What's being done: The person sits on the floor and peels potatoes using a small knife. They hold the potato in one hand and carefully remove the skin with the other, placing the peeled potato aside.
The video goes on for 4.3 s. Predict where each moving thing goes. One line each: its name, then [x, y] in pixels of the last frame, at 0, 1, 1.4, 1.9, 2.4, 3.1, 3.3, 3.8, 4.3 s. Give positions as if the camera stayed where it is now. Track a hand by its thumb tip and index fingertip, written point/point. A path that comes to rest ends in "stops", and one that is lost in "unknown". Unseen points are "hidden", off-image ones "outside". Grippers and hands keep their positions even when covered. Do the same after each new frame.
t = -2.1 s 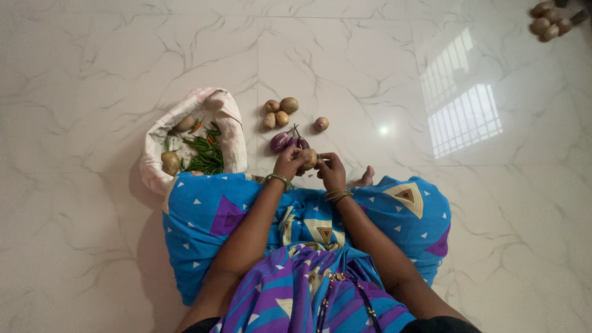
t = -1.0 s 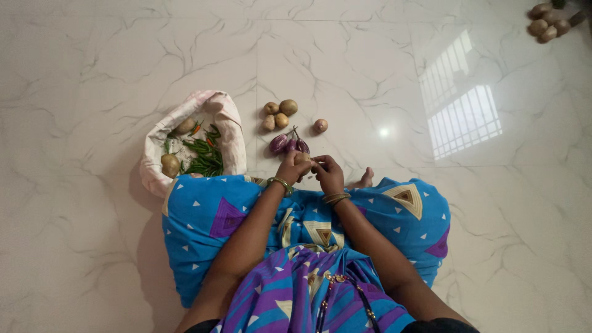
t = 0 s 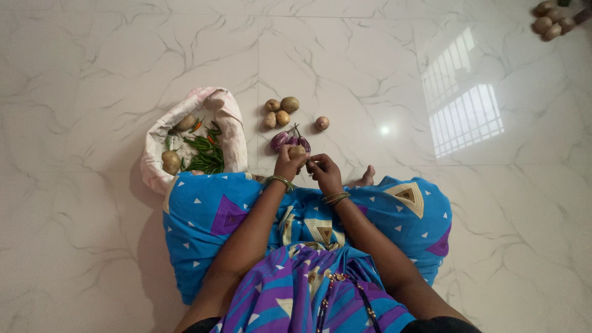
brown potato: [297, 154] [307, 161] [299, 156] [297, 155] [296, 155] [304, 159] [297, 154] stops

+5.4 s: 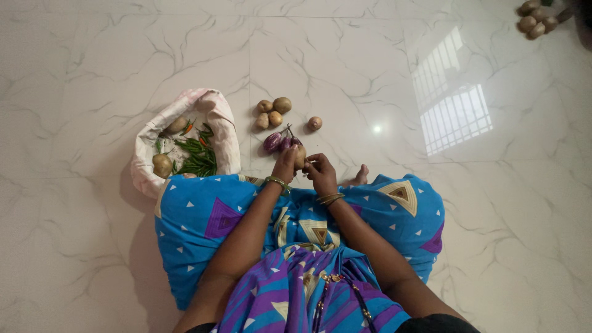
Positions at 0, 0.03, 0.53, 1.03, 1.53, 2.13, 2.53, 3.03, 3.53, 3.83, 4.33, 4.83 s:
left hand: [299, 149]/[302, 139] [300, 150]/[304, 138] [293, 147]/[296, 147] [287, 143]/[290, 144] [298, 146]/[298, 144] [292, 145]/[292, 142] [291, 148]/[295, 144] [290, 146]/[295, 144] [296, 150]/[298, 148] [299, 152]/[303, 151] [295, 146]/[299, 144] [294, 149]/[296, 150]
right hand: [306, 164]/[308, 160] [306, 164]/[308, 160] [305, 164]/[306, 161] [296, 169]/[294, 164] [303, 170]/[305, 165] [298, 167]/[303, 161] [303, 162]/[305, 156] [307, 166]/[307, 160] [306, 160]/[307, 152] [313, 157]/[313, 151] [307, 165]/[304, 159] [302, 165]/[300, 159]

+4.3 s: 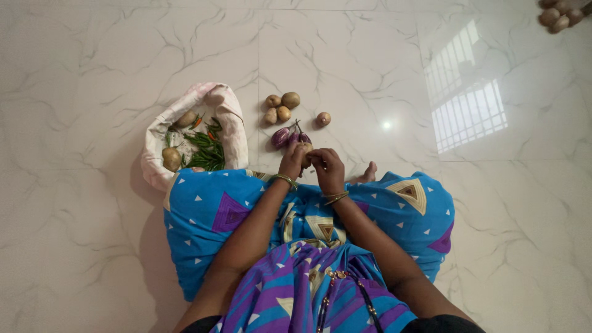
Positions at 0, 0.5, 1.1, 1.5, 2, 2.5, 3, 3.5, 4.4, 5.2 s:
left hand: [303, 141]/[307, 139] [302, 144]/[303, 145] [304, 147]/[302, 148] [308, 148]/[309, 152] [297, 140]/[301, 145] [297, 141]/[302, 146] [312, 149]/[303, 147] [310, 147]/[301, 147] [308, 146]/[300, 146] [317, 161]/[304, 144]

